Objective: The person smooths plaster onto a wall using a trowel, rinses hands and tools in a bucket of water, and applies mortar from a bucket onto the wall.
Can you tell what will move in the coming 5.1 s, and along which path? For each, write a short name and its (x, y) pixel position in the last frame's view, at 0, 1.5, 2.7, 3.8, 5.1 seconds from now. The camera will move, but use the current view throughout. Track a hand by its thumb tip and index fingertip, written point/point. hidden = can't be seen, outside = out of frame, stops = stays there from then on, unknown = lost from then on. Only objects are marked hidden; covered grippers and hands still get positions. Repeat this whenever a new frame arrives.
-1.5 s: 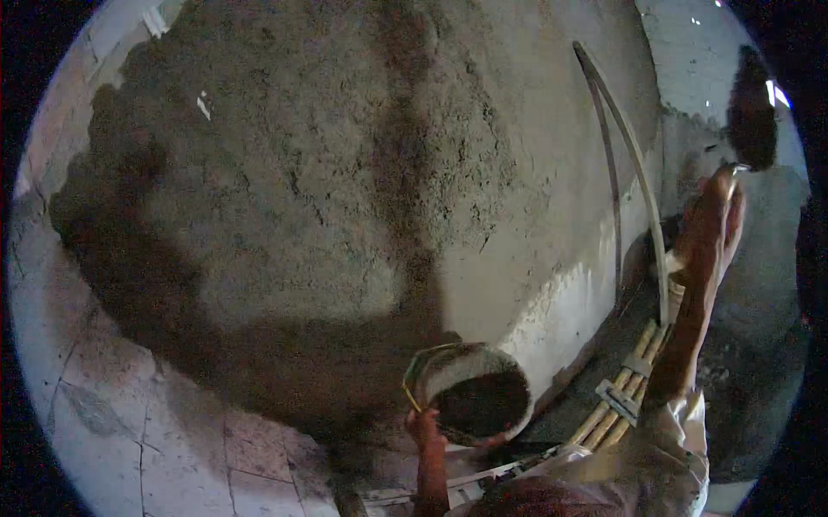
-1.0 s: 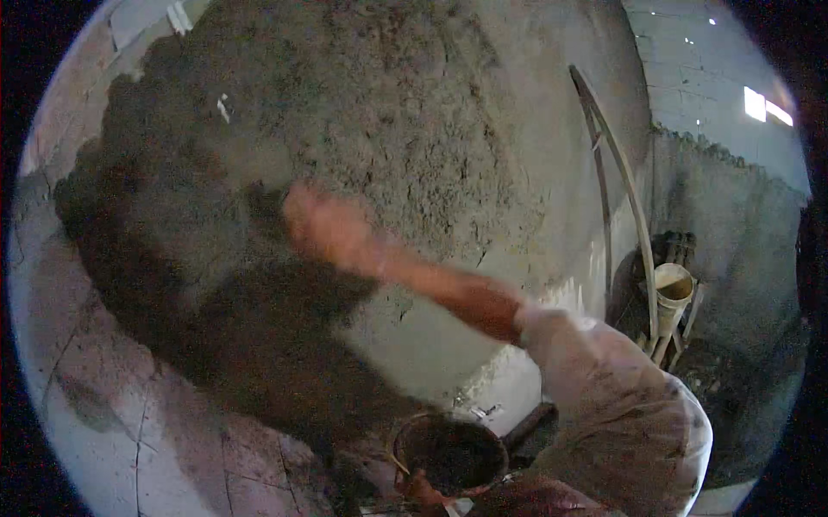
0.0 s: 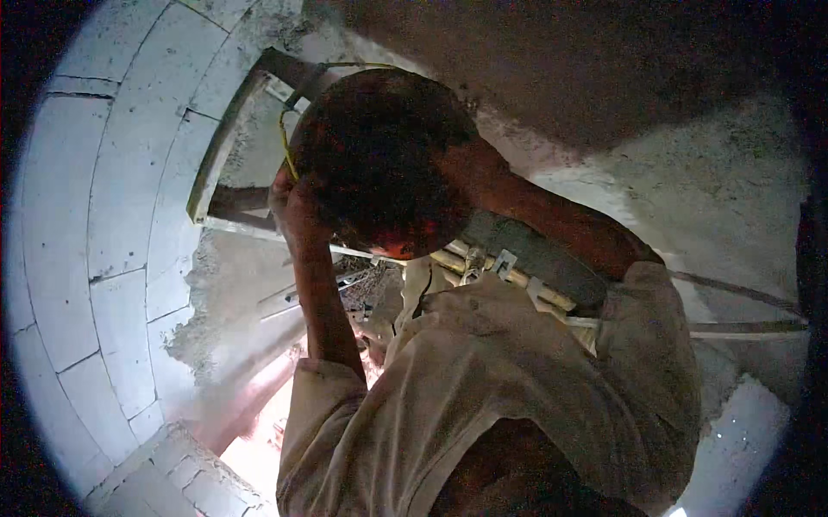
mortar bucket with yellow handle: (384, 162) (338, 183) (361, 156) (391, 174) (324, 283)
pointed trowel with wooden handle: hidden (336, 185) (590, 170) (417, 194) hidden
left hand: (305, 160)/(312, 144) (288, 228)/(281, 222) (294, 178)/(293, 160) (335, 200)/(323, 181) (284, 301)/(284, 298)
right hand: (433, 150)/(428, 141) (420, 155)/(409, 139) (637, 233)/(642, 211) (471, 193)/(469, 179) (709, 99)/(701, 80)

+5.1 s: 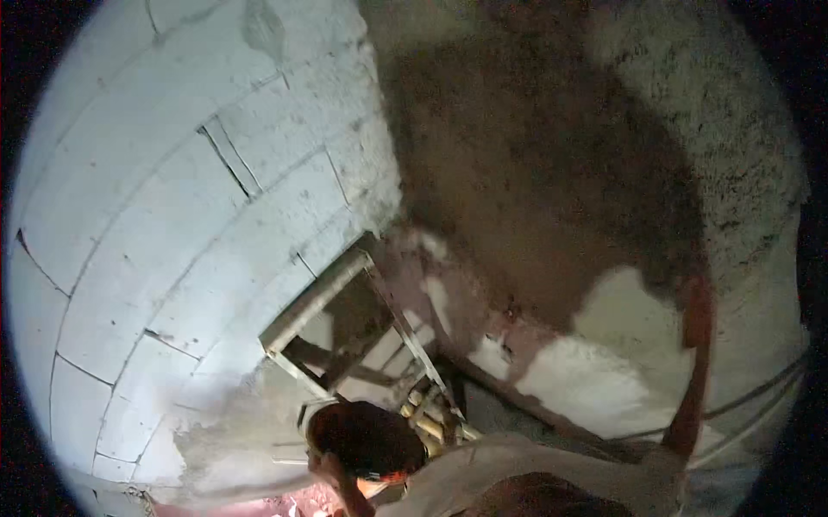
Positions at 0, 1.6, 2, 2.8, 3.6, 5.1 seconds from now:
mortar bucket with yellow handle: (366, 442) (406, 349) (378, 368) (341, 435) (423, 304) (436, 339)
pointed trowel with wooden handle: hidden (413, 371) (384, 350) (647, 85) hidden (434, 373)
left hand: (323, 446)/(323, 443) (363, 362)/(360, 345) (338, 396)/(337, 391) (315, 449)/(301, 434) (378, 319)/(373, 294) (404, 345)/(393, 322)
right hand: (687, 274)/(684, 260) (463, 381)/(456, 368) (453, 345)/(444, 331) (654, 149)/(663, 125) (469, 317)/(466, 297) (460, 370)/(458, 362)

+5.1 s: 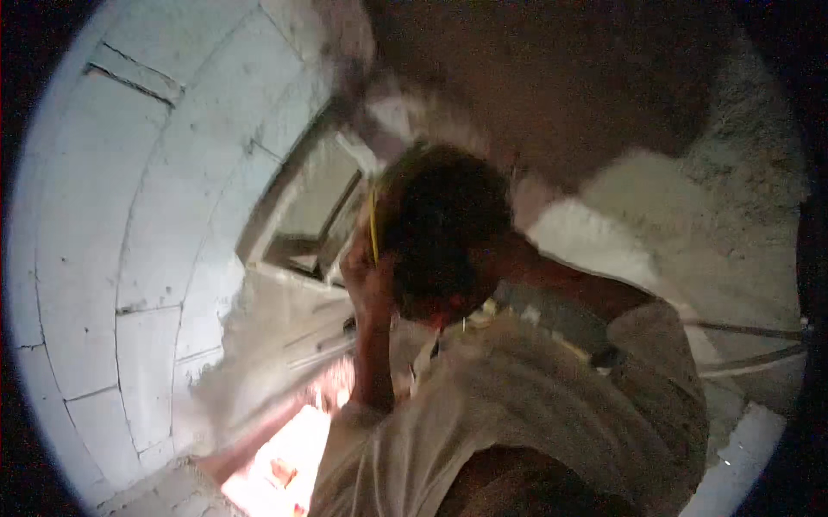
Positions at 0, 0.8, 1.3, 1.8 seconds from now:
mortar bucket with yellow handle: (440, 233) (328, 255) (321, 277) (375, 265)
pointed trowel with wooden handle: (437, 261) (308, 247) hidden (728, 316)
left hand: (401, 246)/(382, 216) (293, 305)/(283, 303) (281, 324)/(274, 321) (329, 268)/(327, 261)
right hand: (467, 257)/(464, 246) (391, 201)/(371, 183) unknown

